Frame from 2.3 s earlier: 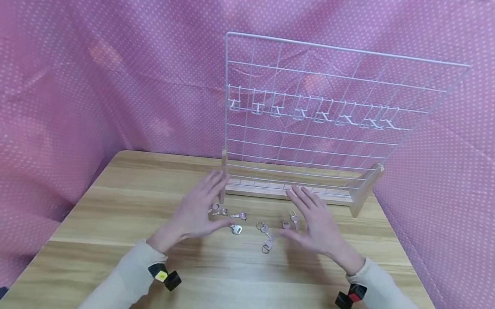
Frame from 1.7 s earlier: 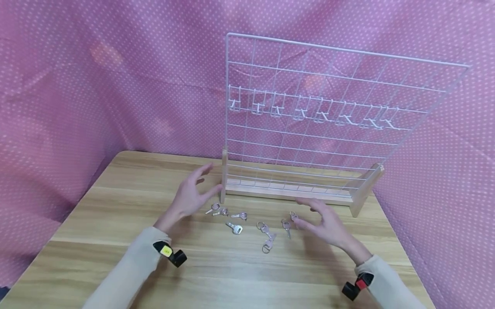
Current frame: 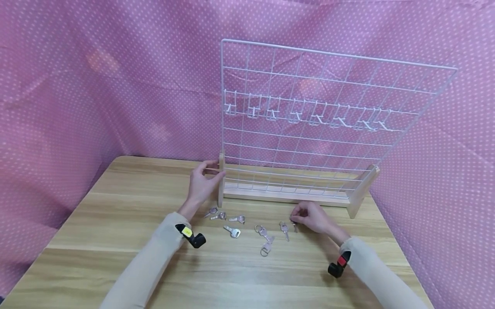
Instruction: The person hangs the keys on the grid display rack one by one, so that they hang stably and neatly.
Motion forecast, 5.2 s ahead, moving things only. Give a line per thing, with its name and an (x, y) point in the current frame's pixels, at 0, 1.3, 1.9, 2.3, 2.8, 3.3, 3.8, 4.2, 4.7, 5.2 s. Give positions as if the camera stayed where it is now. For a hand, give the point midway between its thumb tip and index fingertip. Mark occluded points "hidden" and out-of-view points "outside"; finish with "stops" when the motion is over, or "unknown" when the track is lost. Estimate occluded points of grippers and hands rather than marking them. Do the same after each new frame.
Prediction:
silver key with ring: (295, 224) (360, 166) (386, 142) (380, 142) (374, 137) stops
silver key with ring: (285, 229) (285, 229) (285, 229) (285, 229) (285, 229) (285, 229) (285, 229) (286, 231) (286, 218) (318, 185)
right hand: (289, 217) (364, 159) (391, 132) (387, 134) (356, 154) (305, 195) (283, 218) (279, 223) (287, 215) (322, 178)

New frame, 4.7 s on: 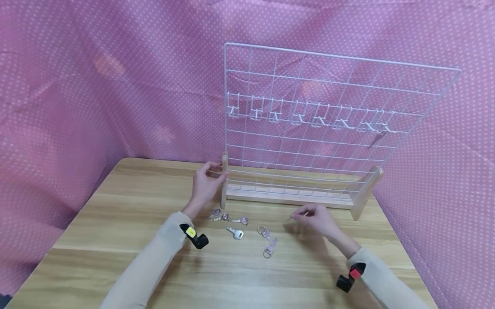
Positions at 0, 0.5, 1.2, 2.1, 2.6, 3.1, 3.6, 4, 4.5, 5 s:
silver key with ring: (289, 220) (321, 186) (366, 148) (363, 143) stops
silver key with ring: (265, 233) (265, 233) (265, 233) (265, 233) (265, 233) (265, 233) (265, 233) (266, 235) (268, 231) (285, 204)
right hand: (290, 216) (325, 179) (371, 139) (362, 142) (304, 188) (271, 217) (260, 226) (258, 229) (264, 223) (287, 198)

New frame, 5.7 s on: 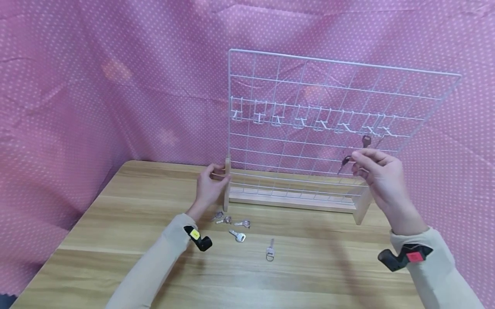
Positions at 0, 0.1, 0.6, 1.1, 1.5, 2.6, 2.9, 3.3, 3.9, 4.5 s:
silver key with ring: (345, 163) (348, 156) (354, 144) (342, 142) stops
silver key with ring: (271, 251) (271, 251) (271, 251) (271, 251) (271, 251) (270, 252) (270, 253) (269, 255) (268, 252) (273, 240)
right hand: (350, 154) (353, 149) (353, 138) (342, 147) (303, 190) (267, 256) (265, 258) (262, 259) (262, 255) (272, 239)

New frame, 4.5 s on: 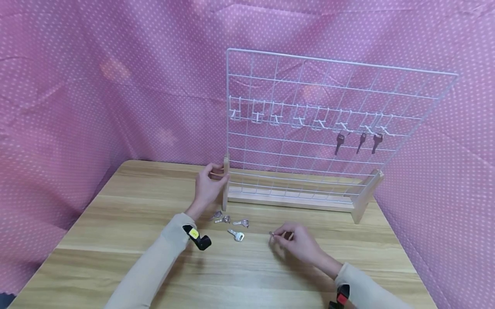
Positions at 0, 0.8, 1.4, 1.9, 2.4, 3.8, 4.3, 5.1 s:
silver key with ring: (271, 239) (308, 169) (325, 145) (324, 138) (318, 139) stops
left hand: (223, 172) (223, 172) (223, 172) (223, 172) (223, 172) (223, 172) (223, 172) (225, 211)
right hand: (270, 238) (309, 166) (325, 139) (324, 131) (327, 141) (376, 183) (372, 184) (372, 184)

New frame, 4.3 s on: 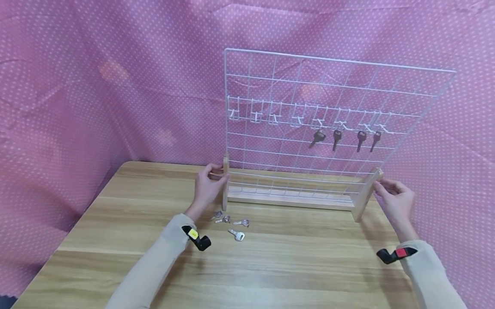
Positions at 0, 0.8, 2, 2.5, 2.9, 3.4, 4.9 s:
shiny broad-headed key with ring: (237, 235) (237, 235) (240, 236) (240, 234) (237, 231) (242, 207) (294, 140)
left hand: (223, 172) (226, 211) (238, 238) (237, 236) (235, 227) (238, 200) (290, 132)

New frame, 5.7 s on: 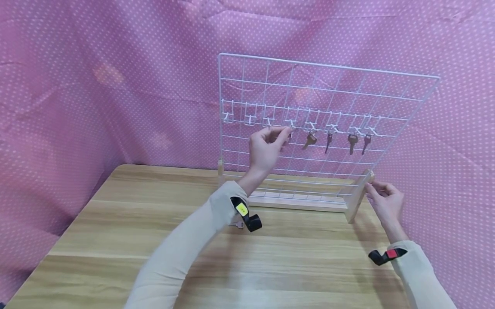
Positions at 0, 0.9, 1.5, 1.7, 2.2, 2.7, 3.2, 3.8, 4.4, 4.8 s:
small silver key with ring: (238, 225) (238, 225) (241, 226) (241, 226) (242, 222) (244, 218) (249, 203) (257, 178) (267, 146) (270, 136)
left hand: (286, 130) (246, 196) (241, 224) (241, 226) (241, 225) (243, 212) (247, 194) (253, 167) (263, 138) (265, 129)

